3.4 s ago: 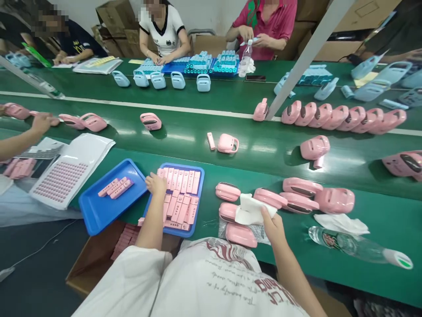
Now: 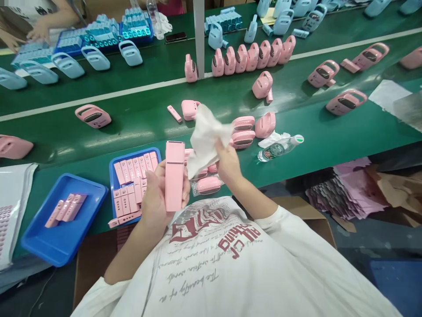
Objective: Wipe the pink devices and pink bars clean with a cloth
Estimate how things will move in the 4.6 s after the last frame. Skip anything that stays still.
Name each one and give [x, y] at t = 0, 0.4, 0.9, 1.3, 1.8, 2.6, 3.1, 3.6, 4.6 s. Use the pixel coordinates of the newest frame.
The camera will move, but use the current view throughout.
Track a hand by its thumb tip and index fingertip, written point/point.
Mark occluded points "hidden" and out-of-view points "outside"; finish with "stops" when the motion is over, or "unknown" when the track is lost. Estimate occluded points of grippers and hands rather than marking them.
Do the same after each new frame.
white cloth: [207, 138] [209, 159] [195, 144] [213, 143] [180, 153] [203, 153] [202, 148] [183, 102] hidden
pink bar: [174, 175] [179, 171] [187, 179] [179, 172] [175, 180] [113, 135] [133, 130] stops
pink device with handle: [93, 115] [93, 115] [93, 115] [93, 115] [93, 115] [93, 115] [30, 63] [144, 121] [182, 168]
left hand: [151, 167]/[179, 165] [170, 166]/[188, 167] [183, 166]/[196, 174] [177, 160]/[191, 163] [180, 156]/[185, 168] [117, 129]/[116, 132] [116, 114]/[114, 112] [138, 108]/[144, 108] [169, 161]/[168, 170]
right hand: [212, 148]/[200, 150] [218, 144]/[213, 143] [197, 153]/[187, 152] [220, 129]/[209, 137] [178, 179]/[172, 176] [207, 141]/[205, 147] [205, 137]/[205, 142] [177, 124]/[174, 123] [217, 162]/[188, 147]

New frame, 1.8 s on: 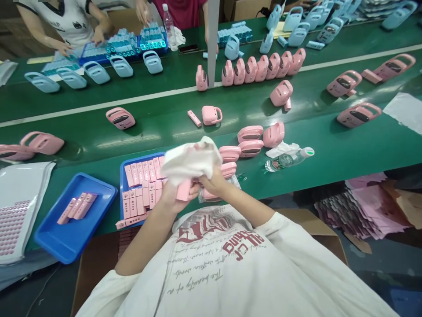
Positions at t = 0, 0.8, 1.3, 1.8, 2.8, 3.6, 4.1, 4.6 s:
white cloth: [191, 160] [211, 160] [210, 155] [196, 112] hidden [208, 138] [190, 169] [217, 156]
pink bar: [185, 187] [126, 139] [145, 134] stops
pink device with handle: [121, 118] [121, 118] [125, 116] [148, 120] [198, 180] [199, 178] [180, 162] [185, 158]
left hand: [191, 163]/[195, 175] [130, 133]/[129, 136] [131, 118]/[129, 117] [156, 118]/[161, 117] [187, 172]/[183, 179] [186, 154]/[191, 146] [172, 146]/[187, 154] [185, 145]/[186, 144]
right hand: [188, 186]/[181, 182] [216, 149]/[214, 154] [214, 144]/[213, 149] [189, 133]/[186, 131] [229, 173]/[199, 156] [211, 146]/[201, 146] [192, 186]/[181, 175] [224, 148]/[219, 147]

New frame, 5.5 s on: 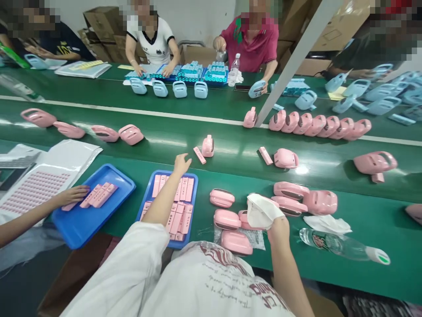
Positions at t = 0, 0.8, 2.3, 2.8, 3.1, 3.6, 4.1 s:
white cloth: [262, 211] [274, 222] [264, 219] [261, 225] [243, 225] [225, 225] [227, 213]
pink bar: hidden [171, 184] [220, 213] [223, 224] [227, 230] [210, 213] [171, 143]
left hand: [189, 157]/[187, 154] [170, 192]/[173, 188] [225, 217]/[238, 223] [231, 225]/[235, 227] [229, 233]/[235, 228] [217, 213]/[215, 205] [175, 140]/[173, 140]
right hand: [268, 208]/[265, 200] [271, 212]/[265, 208] [279, 238]/[252, 211] [253, 250]/[230, 228] unknown

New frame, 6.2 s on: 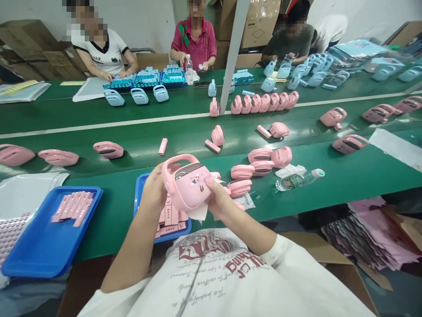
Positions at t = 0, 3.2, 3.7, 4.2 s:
white cloth: [199, 211] [252, 180] [209, 160] [188, 183]
pink device with handle: [187, 183] [170, 139] stops
pink device with handle: [109, 150] [126, 145] [156, 153] [165, 176]
right hand: [204, 180]/[195, 174] [262, 172]/[258, 172] [209, 160]/[207, 162] [186, 193]/[185, 187]

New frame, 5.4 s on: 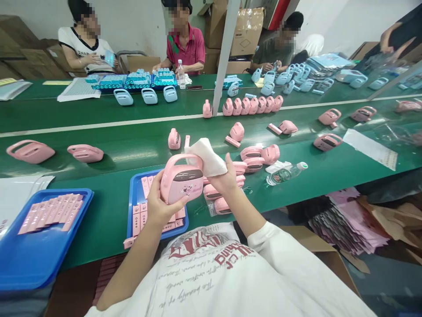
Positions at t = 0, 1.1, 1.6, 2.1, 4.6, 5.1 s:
white cloth: [208, 157] [213, 153] hidden hidden [239, 177] hidden
pink device with handle: [182, 180] [179, 169] [190, 171] [182, 171] [151, 139] [151, 139]
pink bar: hidden hidden hidden hidden [142, 184] [168, 179]
left hand: [187, 196]/[167, 170] [165, 170]/[171, 169] [179, 171]/[185, 168] [169, 176]/[184, 174] [145, 180]/[143, 180] [163, 178]/[170, 178]
right hand: [225, 154]/[204, 157] [231, 151]/[213, 148] unknown

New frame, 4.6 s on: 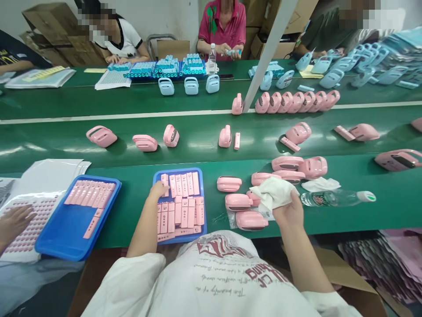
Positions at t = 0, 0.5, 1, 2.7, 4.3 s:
white cloth: [273, 195] hidden hidden [215, 193] [230, 201]
pink bar: [164, 182] [201, 205] [230, 231] [211, 207] [186, 139]
left hand: [167, 176]/[165, 176] [192, 197]/[197, 191] [221, 222]/[223, 216] [211, 183]/[213, 190] [166, 142]/[170, 138]

